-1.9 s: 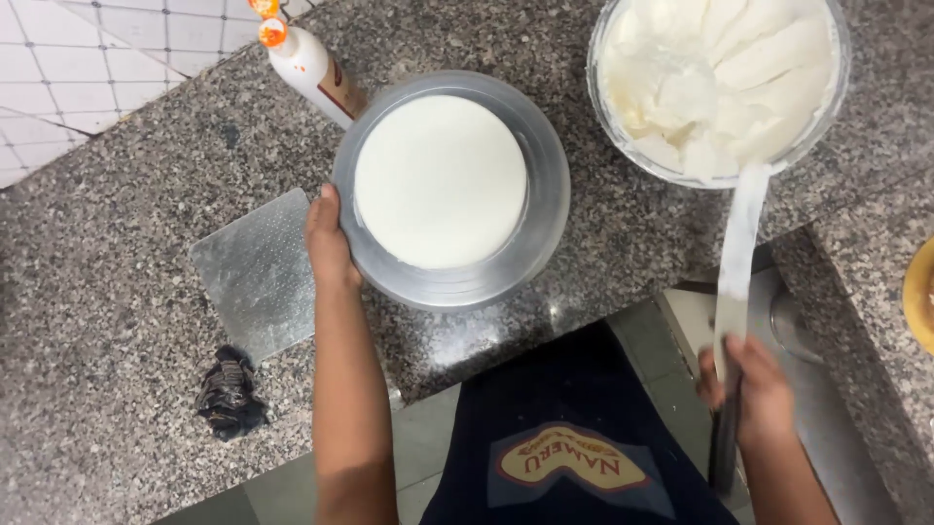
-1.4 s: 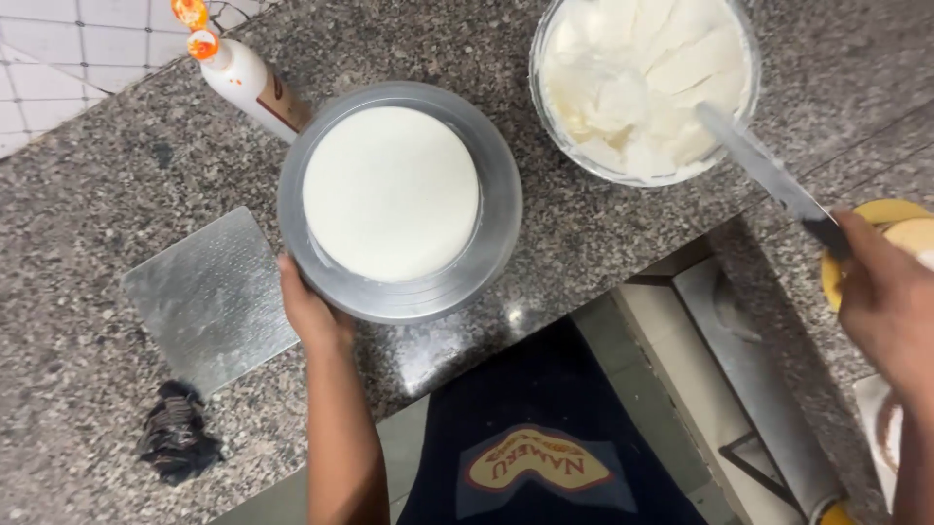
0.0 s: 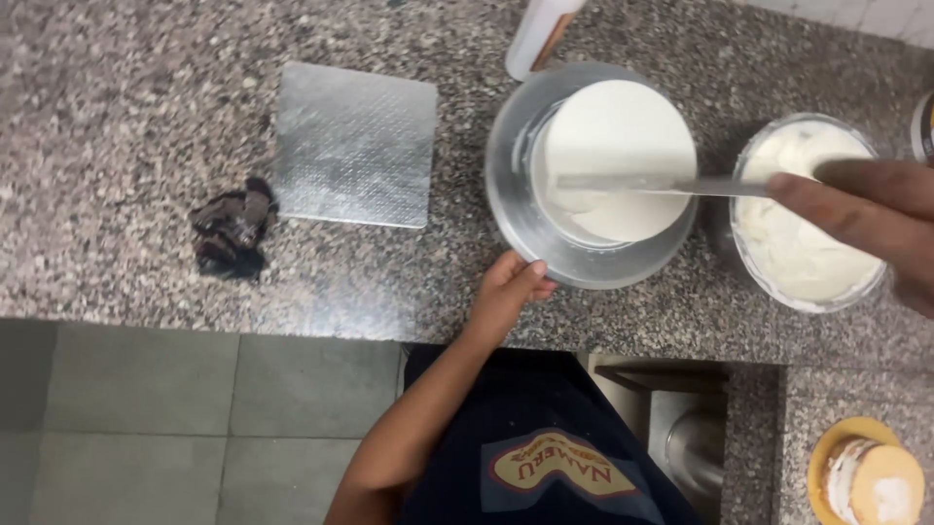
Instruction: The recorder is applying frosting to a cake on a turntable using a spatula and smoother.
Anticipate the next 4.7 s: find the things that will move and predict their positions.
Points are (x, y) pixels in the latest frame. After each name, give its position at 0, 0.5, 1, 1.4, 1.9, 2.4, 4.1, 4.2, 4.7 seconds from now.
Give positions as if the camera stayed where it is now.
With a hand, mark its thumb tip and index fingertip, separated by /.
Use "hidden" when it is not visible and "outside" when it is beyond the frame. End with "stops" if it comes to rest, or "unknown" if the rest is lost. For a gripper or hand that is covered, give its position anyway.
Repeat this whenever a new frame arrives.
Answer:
long metal spatula with dark handle: (744, 187) (632, 171) (606, 147) (606, 158) (602, 147) (592, 147) hidden (902, 315) (893, 313)
round metal turntable: (591, 178) (608, 175) (606, 169) (607, 167) (605, 169) (610, 169) (605, 174) (609, 173) (599, 181)
white frosted cake: (616, 162) (624, 148) (625, 154) (623, 144) (621, 151) (620, 154) (626, 162) (625, 161) (613, 170)
left hand: (539, 261)/(545, 257) (545, 249)/(553, 247) (553, 253)/(558, 254) (567, 264)/(573, 258) (550, 256)/(558, 258) (542, 248)/(550, 244) (549, 265)/(548, 254) (551, 265)/(554, 254) (546, 279)/(546, 268)
right hand: (800, 211)/(759, 178) (684, 201)/(676, 176) (685, 166)/(663, 135) (676, 178)/(660, 155) (677, 164)/(675, 149) (689, 157)/(664, 137) unknown

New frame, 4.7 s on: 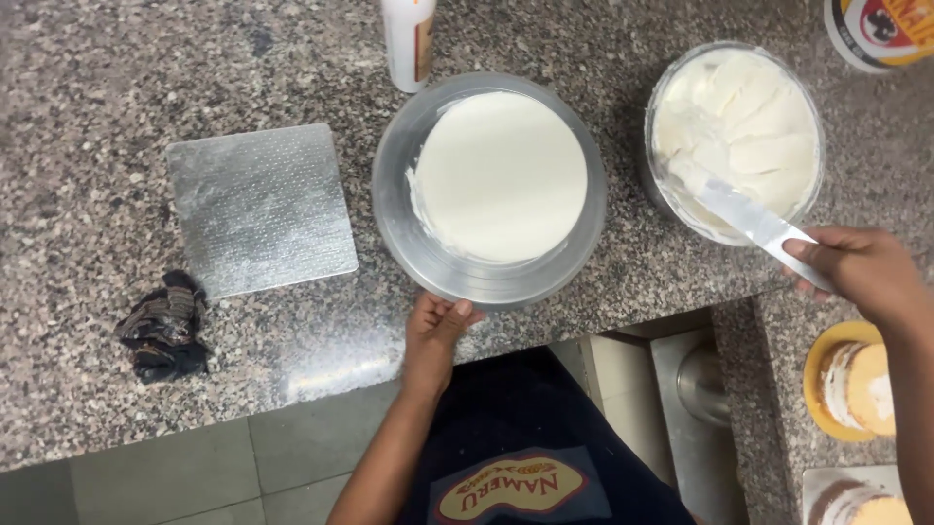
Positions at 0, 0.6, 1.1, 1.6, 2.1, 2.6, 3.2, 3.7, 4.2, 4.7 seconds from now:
long metal spatula with dark handle: (795, 251) (482, 223) (445, 206) (424, 195) (451, 226) (423, 193) (427, 182) (452, 222) (435, 181) (427, 175)
left hand: (461, 301)/(460, 289) (462, 284)/(464, 273) (466, 285)/(468, 270) (489, 298)/(495, 281) (454, 286)/(462, 275) (460, 286)/(467, 273) (465, 285)/(469, 269) (451, 281)/(452, 263) (455, 279)/(460, 266) (473, 286)/(480, 275)
right hand: (792, 247)/(786, 248) (535, 250)/(539, 212) (529, 198)/(510, 189) (489, 199)/(473, 183) (525, 223)/(512, 202) (495, 196)/(476, 180) (509, 186)/(499, 170) (539, 224)/(511, 204) (520, 192)/(502, 172) (503, 179)/(493, 160)

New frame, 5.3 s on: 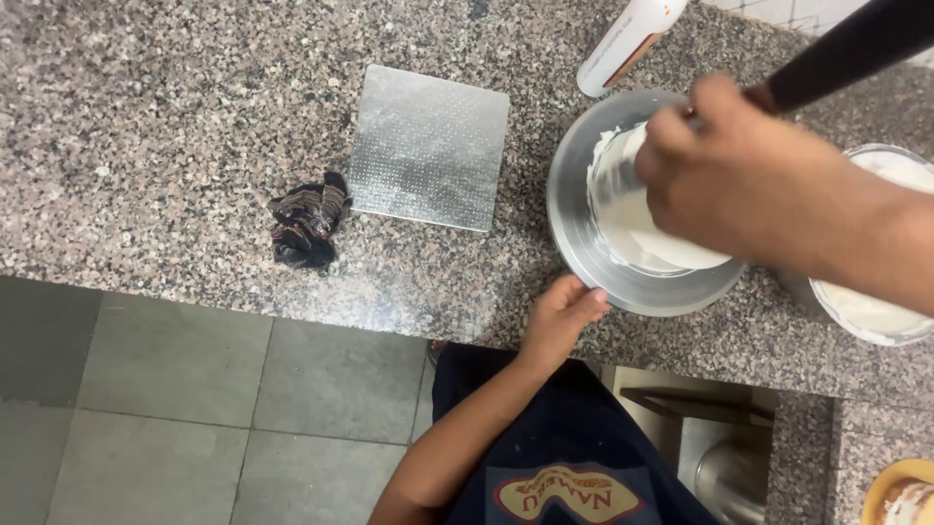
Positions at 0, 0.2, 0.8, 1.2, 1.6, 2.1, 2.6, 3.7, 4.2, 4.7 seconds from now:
long metal spatula with dark handle: (642, 169) (664, 208) (658, 192) (658, 197) (668, 168) (660, 174) (669, 195) hidden (929, 341) (914, 333)
round metal turntable: (654, 203) (655, 200) (654, 196) (659, 197) (662, 200) (660, 191) (657, 192) (650, 201) (629, 202) (624, 206)
white frosted cake: (665, 191) (673, 182) (670, 182) (674, 183) (678, 187) (675, 178) (674, 177) (676, 189) (647, 193) (642, 196)
left hand: (598, 289)/(602, 282) (582, 273)/(586, 261) (591, 279)/(593, 267) (582, 269)/(585, 258) (589, 273)/(591, 265) (605, 286)/(608, 281) (593, 280)/(596, 275) (573, 287)/(573, 278) (555, 285)/(553, 277) (548, 290)/(548, 283)
right hand: (734, 177)/(726, 159) (771, 229)/(765, 215) (754, 212)/(747, 197) (760, 211)/(751, 198) (756, 195)/(751, 176) (753, 189)/(744, 172) (752, 218)/(749, 193) unknown

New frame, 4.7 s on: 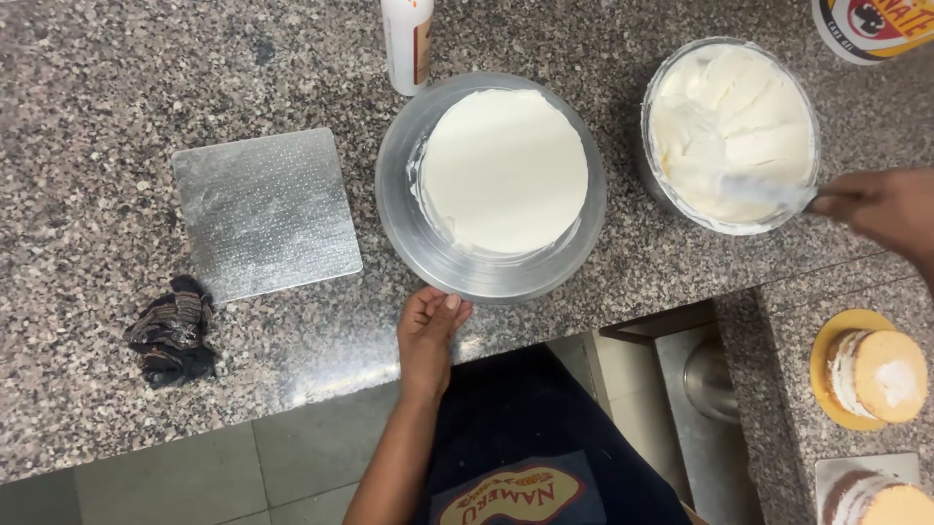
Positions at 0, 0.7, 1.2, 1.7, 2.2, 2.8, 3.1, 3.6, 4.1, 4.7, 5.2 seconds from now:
long metal spatula with dark handle: (807, 198) (711, 139) (439, 209) (442, 223) (412, 188) (434, 208) (445, 220) (439, 210) (433, 198) (438, 214) (437, 220)
left hand: (451, 298)/(451, 289) (453, 290)/(458, 280) (456, 282)/(466, 269) (475, 290)/(484, 280) (480, 294)/(489, 282) (465, 286)/(473, 274) (464, 288)/(471, 274) (471, 289)/(474, 275) (455, 278)/(456, 261) (458, 284)/(460, 271) (477, 292)/(478, 282)
right hand: (813, 208)/(816, 201) (743, 153)/(722, 137) (524, 221)/(505, 209) (517, 227)/(496, 206) (481, 191)/(458, 173) (516, 188)/(501, 184) (525, 205)/(512, 196) (504, 201)/(493, 186) (517, 185)/(504, 180) (527, 207)/(502, 195) (504, 215)/(486, 196)

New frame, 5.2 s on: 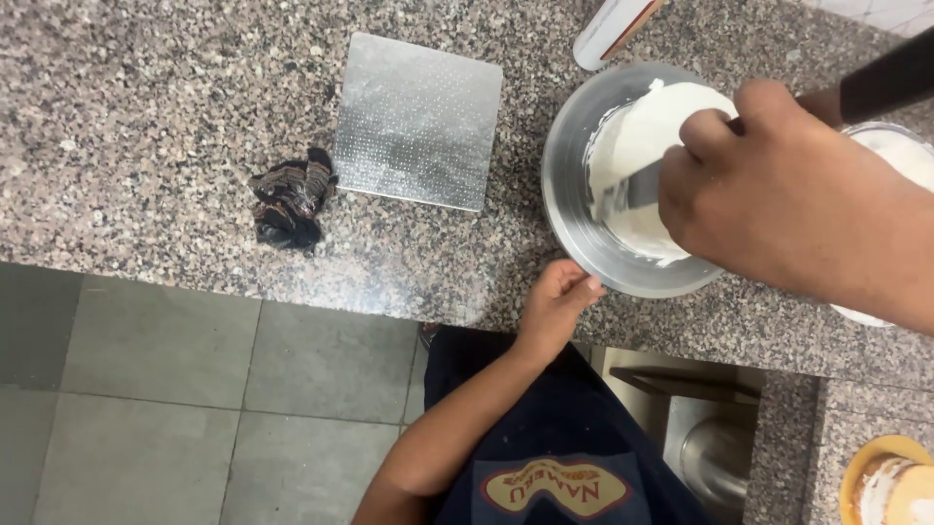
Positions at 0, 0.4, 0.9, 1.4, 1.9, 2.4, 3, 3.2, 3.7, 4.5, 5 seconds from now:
long metal spatula with dark handle: (655, 181) (651, 170) (662, 175) (655, 158) (652, 189) (649, 206) (654, 215) (656, 216) (659, 223) (671, 224) (748, 288)
round metal turntable: (648, 179) (650, 180) (647, 176) (647, 188) (647, 178) (645, 178) (648, 184) (646, 182) (640, 178) (631, 172) (622, 175)
white frosted cake: (665, 166) (668, 167) (666, 164) (661, 176) (664, 161) (669, 161) (675, 167) (670, 165) (665, 162) (658, 158) (642, 162)
left hand: (592, 275)/(591, 268) (576, 263)/(575, 254) (581, 267)/(581, 256) (578, 272)/(577, 261) (566, 252)/(564, 237) (579, 257)/(564, 227) (550, 219)/(534, 190) (586, 258)/(572, 220) (545, 223)/(530, 195) (565, 240)/(546, 199) (488, 173)/(495, 164)
right hand: (738, 199)/(729, 175) (750, 195)/(740, 177) (741, 197)/(744, 176) (735, 196)/(742, 176) (752, 215)/(742, 196) (745, 243)/(757, 216) (752, 244)/(786, 226) (747, 257)/(780, 227) (757, 248)/(781, 228) (773, 253)/(784, 232) (793, 324)/(777, 283)

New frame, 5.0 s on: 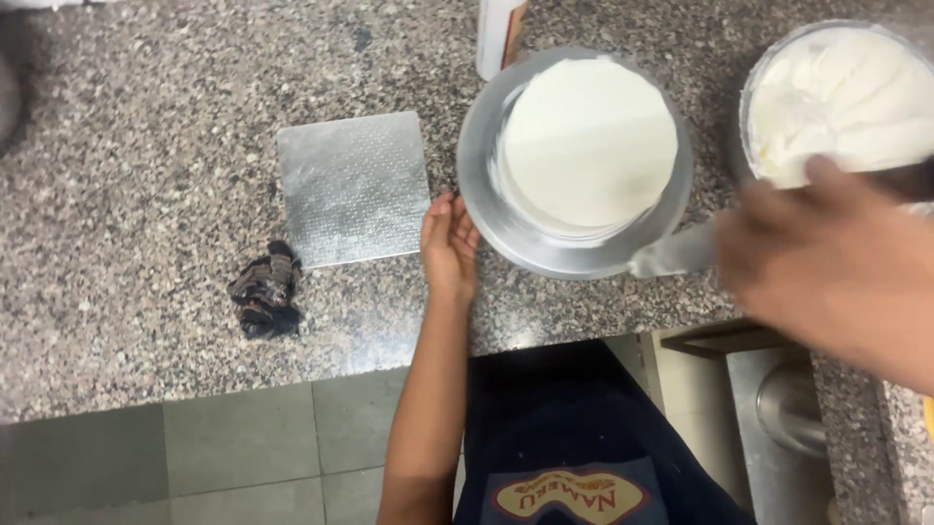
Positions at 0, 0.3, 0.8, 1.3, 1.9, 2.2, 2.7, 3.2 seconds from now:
long metal spatula with dark handle: (715, 244) (764, 262) (826, 285) (718, 411) (667, 360) (656, 365) (660, 372) (651, 375)
round metal turntable: (574, 163) (576, 180) (546, 204) (570, 206) (559, 213) (620, 203) (591, 210) (592, 207)
white frosted cake: (588, 144) (584, 164) (539, 192) (566, 196) (554, 203) (616, 194) (587, 200) (591, 196)
left hand: (444, 207)/(451, 195) (441, 173)/(461, 165) (474, 115)/(476, 133) (529, 103)/(529, 124) (449, 349)/(454, 355) (537, 360)/(543, 331) (505, 325)/(503, 293) (507, 321)/(497, 303)

